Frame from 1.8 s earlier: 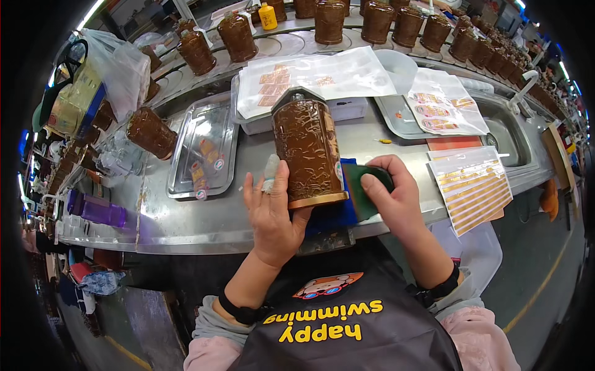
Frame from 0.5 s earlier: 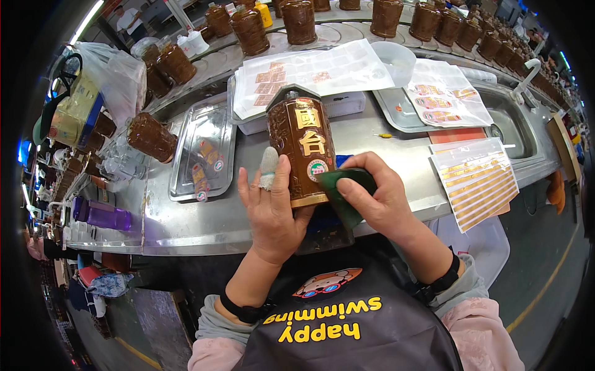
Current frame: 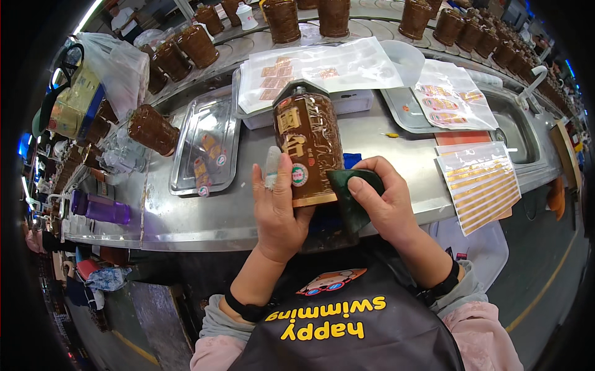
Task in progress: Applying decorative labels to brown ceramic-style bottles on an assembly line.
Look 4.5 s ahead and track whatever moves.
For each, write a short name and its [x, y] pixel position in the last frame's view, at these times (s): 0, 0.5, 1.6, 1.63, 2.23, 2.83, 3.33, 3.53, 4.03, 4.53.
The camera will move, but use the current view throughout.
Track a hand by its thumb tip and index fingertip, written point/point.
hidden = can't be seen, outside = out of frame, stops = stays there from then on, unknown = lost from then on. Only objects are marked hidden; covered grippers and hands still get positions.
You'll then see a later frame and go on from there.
dark green squeegee: [353, 195] [352, 194] [326, 216] [339, 209] [355, 189] [357, 192] [358, 193] [365, 195] [358, 198] [370, 225]
left hand: [320, 198]/[286, 157] [313, 198]/[280, 158] [319, 203]/[285, 163] [318, 203]/[284, 164] [320, 194]/[292, 154] [312, 194]/[283, 158] [315, 194]/[284, 155] [316, 195]/[287, 155] [310, 212]/[293, 177] [305, 195]/[279, 159]
right hand: [349, 184]/[352, 176] [350, 182]/[351, 177] [351, 229]/[340, 220] [351, 229]/[340, 221] [355, 173]/[350, 156] [352, 179]/[350, 167] [354, 179]/[353, 166] [360, 179]/[358, 168] [366, 221]/[358, 208] [357, 230]/[357, 219]

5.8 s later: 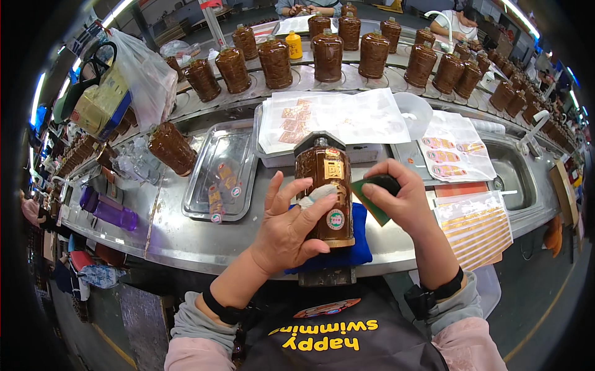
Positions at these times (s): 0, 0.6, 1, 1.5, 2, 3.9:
dark green squeegee: [375, 198] [350, 144] hidden hidden hidden [363, 188]
square gold character decal: hidden hidden hidden hidden [353, 98] [331, 189]
left hand: [335, 253]/[333, 199] [314, 243]/[296, 201] [316, 246]/[299, 203] [321, 247]/[310, 207] [325, 251]/[313, 209] [322, 193]/[297, 161]
right hand: [363, 192]/[366, 182] [341, 146]/[345, 133] [392, 130]/[380, 123] [360, 118]/[349, 116] [357, 99]/[362, 94] [338, 190]/[354, 185]

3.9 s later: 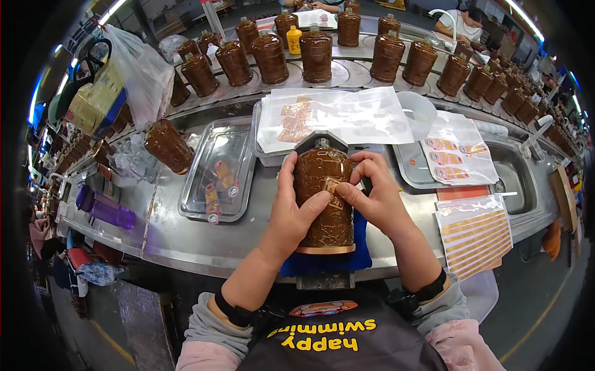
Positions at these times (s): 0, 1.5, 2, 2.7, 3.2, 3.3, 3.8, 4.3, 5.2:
dark green squeegee: [365, 188] [365, 187] [365, 187] [365, 187] [364, 187] [364, 188] [365, 188] [364, 187] [347, 209]
right hand: [339, 190]/[357, 184] [335, 193]/[356, 180] [335, 193]/[355, 180] [336, 192]/[355, 179] [335, 192]/[356, 180] [336, 192]/[356, 179] [336, 193]/[355, 180] [336, 190]/[355, 179] [351, 200]/[348, 192]

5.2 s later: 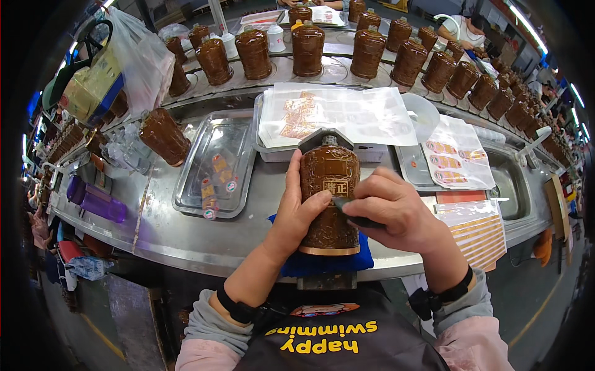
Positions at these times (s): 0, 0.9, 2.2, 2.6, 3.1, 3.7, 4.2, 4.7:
brown embossed bottle with gold base band: [330, 197] [330, 196] [329, 197] [329, 197] [329, 198] [330, 198] [329, 197] [340, 208]
dark green squeegee: [354, 212] [384, 192] [372, 204] [370, 205] [370, 206] [369, 206] [373, 205] [396, 196]
square gold character decal: [336, 191] [335, 190] [332, 195] [332, 194] [332, 193] [333, 194] [332, 193] [361, 186]
left hand: [326, 193]/[302, 153] [338, 250]/[344, 201] [316, 205]/[311, 166] [317, 207]/[313, 165] [315, 209]/[313, 165] [317, 208]/[313, 164] [317, 204]/[316, 173] [351, 186]/[348, 181]
right hand: [359, 204]/[356, 196] [377, 193]/[380, 181] [368, 190]/[368, 183] [367, 191]/[365, 186] [367, 191]/[364, 187] [365, 191]/[363, 187] [373, 190]/[370, 184] [366, 195]/[368, 181]

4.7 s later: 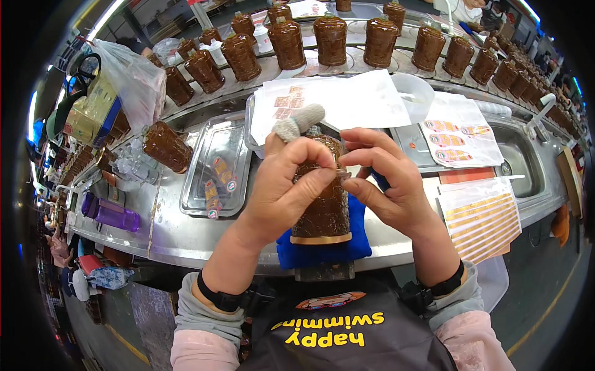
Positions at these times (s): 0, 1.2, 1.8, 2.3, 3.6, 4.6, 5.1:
brown embossed bottle with gold base band: [321, 197] [319, 186] [316, 185] [317, 188] [280, 181] [325, 190] [321, 190]
dark green squeegee: [379, 179] [373, 178] [401, 192] [423, 204] hidden hidden hidden
square gold character decal: [340, 173] [338, 168] [326, 197] [410, 177] hidden hidden hidden
square gold character decal: hidden hidden hidden hidden hidden [302, 89] [316, 90]
left hand: [329, 174]/[326, 169] [313, 180]/[299, 155] [304, 185]/[292, 160] [290, 190]/[282, 166] [253, 203]/[249, 177] [299, 214]/[295, 193] [302, 218]/[296, 196]
right hand: [347, 182]/[347, 166] [350, 172]/[352, 167] [345, 191]/[335, 187] [418, 188]/[414, 186] [529, 257]/[528, 252] [327, 91]/[301, 96] [313, 90]/[320, 77]

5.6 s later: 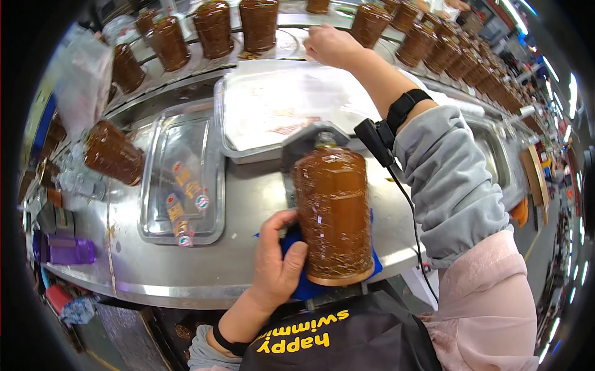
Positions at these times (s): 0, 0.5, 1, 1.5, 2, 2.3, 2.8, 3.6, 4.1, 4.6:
brown embossed bottle with gold base band: [334, 211] [284, 196] [384, 241] [445, 253] stops
square gold character decal: [311, 56] [423, 246] [431, 281] [417, 275] [419, 275] [415, 273] [409, 274] [411, 272] [406, 273] [396, 270]
left hand: [302, 246]/[288, 214] [259, 233]/[253, 203] [378, 285]/[374, 252] [413, 277]/[405, 273] [421, 273]/[419, 271] [415, 274]/[413, 272] [415, 272]/[410, 270] [411, 270]/[405, 269] [408, 275]/[399, 269] [394, 274]/[387, 269]
right hand: [306, 54]/[309, 51] [429, 248]/[435, 244] [439, 288]/[439, 284] [443, 289]/[443, 283] [444, 280]/[441, 273] [439, 279]/[439, 272] [429, 284]/[432, 274] [434, 281]/[437, 273] [431, 279]/[432, 274] [423, 273]/[424, 270]

